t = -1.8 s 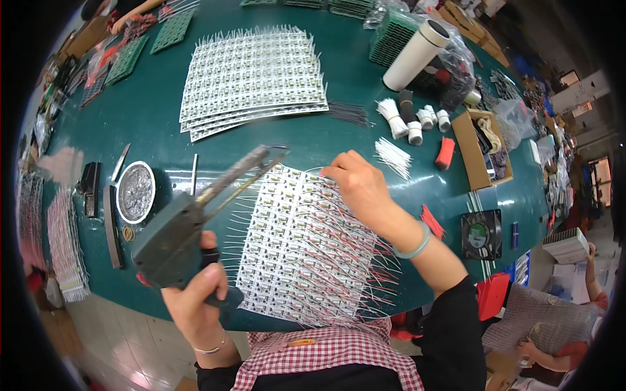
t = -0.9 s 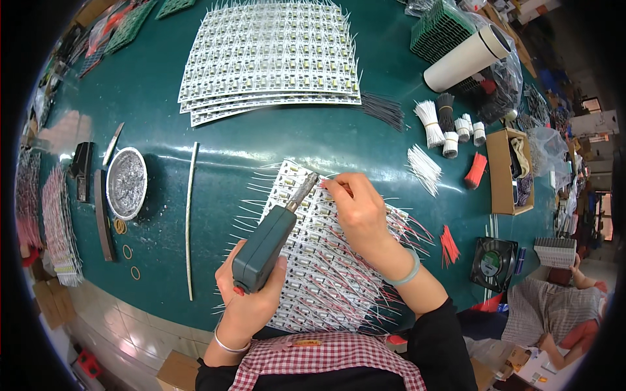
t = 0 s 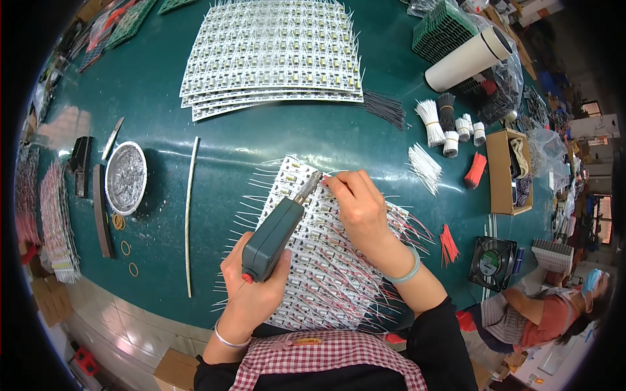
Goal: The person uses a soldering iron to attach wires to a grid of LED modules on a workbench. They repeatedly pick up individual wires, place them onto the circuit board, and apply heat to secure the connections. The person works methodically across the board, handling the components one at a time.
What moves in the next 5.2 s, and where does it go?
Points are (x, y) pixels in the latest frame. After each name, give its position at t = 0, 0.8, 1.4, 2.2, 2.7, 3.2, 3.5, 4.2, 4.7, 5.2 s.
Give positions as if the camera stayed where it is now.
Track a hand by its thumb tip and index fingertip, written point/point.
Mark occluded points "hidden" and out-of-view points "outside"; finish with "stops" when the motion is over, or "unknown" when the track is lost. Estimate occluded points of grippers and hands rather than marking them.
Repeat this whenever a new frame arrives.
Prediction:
dark green soldering gun: (280, 223) (272, 225) (265, 232) (273, 236) (271, 238) (271, 237) (275, 237) (110, 247) (252, 258) (267, 251)
small bunch of thin red wires: (330, 176) (328, 176) (329, 189) (326, 189) (325, 188) (325, 189) (325, 189) (324, 189) (319, 202) (319, 202)
left hand: (284, 252)/(277, 249) (281, 257)/(273, 247) (276, 264)/(265, 254) (278, 265)/(271, 259) (278, 266)/(270, 261) (277, 266)/(268, 258) (280, 265)/(271, 262) (137, 260)/(121, 249) (265, 288)/(250, 276) (271, 278)/(264, 270)
right hand: (339, 194)/(333, 179) (341, 195)/(333, 181) (339, 206)/(334, 192) (332, 203)/(328, 192) (335, 204)/(328, 190) (338, 201)/(327, 190) (333, 204)/(328, 192) (336, 203)/(329, 192) (330, 218)/(323, 204) (329, 218)/(323, 206)

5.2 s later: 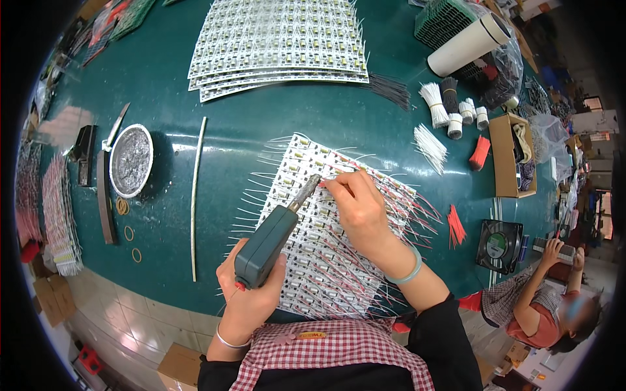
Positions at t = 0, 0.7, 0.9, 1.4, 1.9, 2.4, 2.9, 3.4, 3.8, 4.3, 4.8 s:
dark green soldering gun: (275, 229) (262, 232) (261, 231) (258, 238) (270, 242) (273, 240) (258, 244) (252, 250) (262, 254) stops
small bunch of thin red wires: (328, 180) (327, 181) (328, 180) (324, 191) (322, 192) (323, 192) (324, 192) (320, 204) stops
left hand: (279, 256)/(272, 249) (271, 260)/(262, 249) (272, 260)/(260, 248) (268, 264)/(258, 253) (273, 268)/(267, 260) (275, 268)/(268, 265) (268, 273)/(259, 262) (263, 277)/(255, 265) (267, 282)/(259, 270) stops
right hand: (337, 196)/(331, 184) (338, 198)/(331, 183) (340, 197)/(331, 183) (338, 206)/(328, 193) (335, 207)/(326, 194) (334, 207)/(327, 195) (335, 202)/(326, 194) (333, 221)/(324, 208) (329, 221)/(321, 208) (331, 220)/(320, 209) (327, 217)/(320, 207)

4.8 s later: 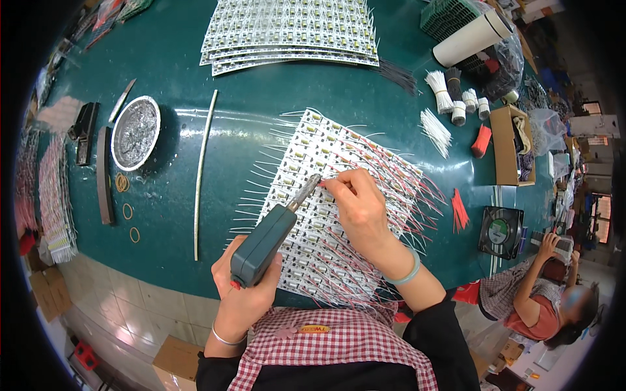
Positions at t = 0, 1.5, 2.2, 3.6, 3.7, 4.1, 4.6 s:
dark green soldering gun: (274, 227) (247, 232) (267, 238) (249, 254) (249, 255) (259, 255) (267, 253)
small bunch of thin red wires: (327, 181) (332, 194) (324, 193) (324, 211) (322, 207) stops
left hand: (275, 255)/(269, 246) (261, 266)/(248, 255) (270, 266)/(263, 259) (263, 281)/(251, 267) (262, 283)/(251, 271) (265, 281)/(256, 272) (267, 279)/(260, 275)
right hand: (337, 195)/(330, 183) (345, 208)/(337, 197) (333, 209)/(326, 197) (338, 231)/(330, 218) (333, 224)/(326, 212) (329, 221)/(323, 209) (330, 222)/(322, 208)

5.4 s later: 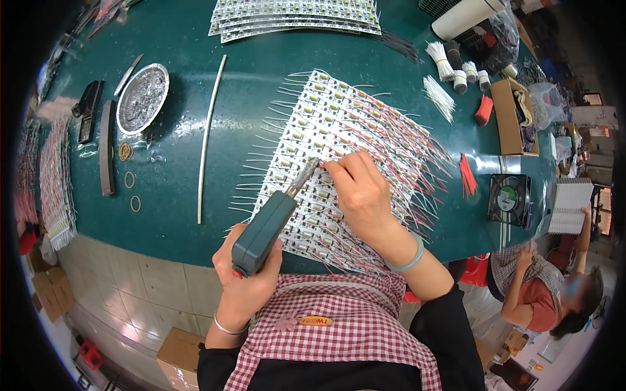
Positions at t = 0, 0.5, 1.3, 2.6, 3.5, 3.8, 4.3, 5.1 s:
dark green soldering gun: (274, 213) (73, 258) (240, 233) (255, 230) (243, 235) (244, 234) (241, 238) (256, 243)
small bunch of thin red wires: (328, 162) (324, 162) (322, 177) (324, 175) (327, 190) (339, 192) (334, 200) (317, 190)
left hand: (275, 240)/(268, 233) (111, 251)/(89, 234) (259, 264)/(243, 246) (267, 256)/(257, 244) (257, 261)/(246, 251) (259, 261)/(248, 252) (256, 263)/(245, 253) (262, 266)/(256, 259)
right hand: (342, 177)/(331, 166) (333, 180)/(326, 165) (333, 191)/(325, 180) (335, 195)/(327, 178) (341, 204)/(334, 193) (355, 211)/(344, 198) (348, 215)/(341, 205) (327, 206)/(320, 196)

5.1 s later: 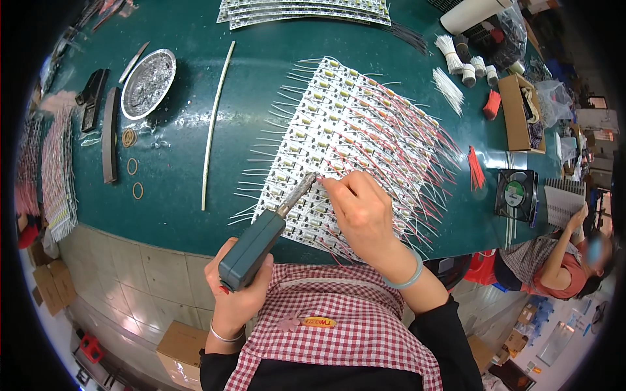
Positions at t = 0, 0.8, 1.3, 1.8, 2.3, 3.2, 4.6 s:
dark green soldering gun: (261, 232) (246, 238) (247, 244) (255, 248) (240, 255) (252, 261) (236, 255)
small bunch of thin red wires: (326, 178) (329, 180) (324, 190) (322, 190) (322, 190) (318, 202) hidden
left hand: (267, 256)/(260, 248) (259, 263)/(248, 247) (259, 273)/(249, 258) (261, 271)/(256, 262) (255, 278)/(242, 261) (259, 283)/(252, 275) (251, 278)/(240, 265)
right hand: (335, 195)/(329, 183) (335, 193)/(332, 184) (331, 206)/(326, 196) (330, 203)/(325, 195) (331, 206)/(325, 196) (325, 212)/(321, 207) (346, 159)/(352, 160)

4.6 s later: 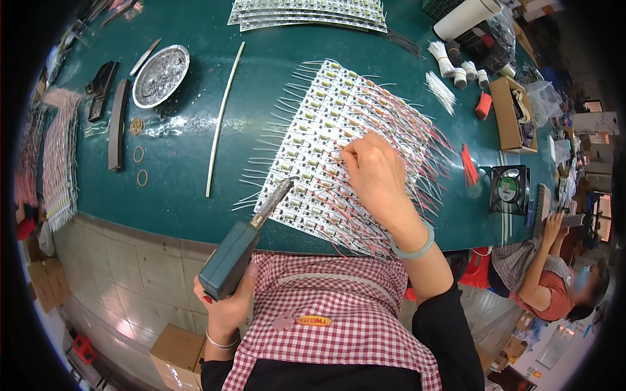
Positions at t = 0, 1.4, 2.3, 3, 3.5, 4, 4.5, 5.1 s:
dark green soldering gun: (237, 243) (242, 253) (253, 259) (241, 259) (250, 258) (98, 283) (118, 172) (117, 208)
left hand: (251, 268)/(240, 254) (256, 276)/(246, 267) (261, 280)/(253, 272) (256, 282)/(249, 274) (260, 279)/(254, 273) (125, 259)/(104, 249) (138, 184)/(133, 176) (139, 218)/(134, 210)
right hand: (345, 153)/(351, 155) (319, 201)/(323, 200) (319, 200)/(322, 200) (317, 198)/(320, 198) (315, 198)/(320, 198) (311, 197)/(315, 198) (375, 189)/(380, 187) (456, 164)/(462, 162)

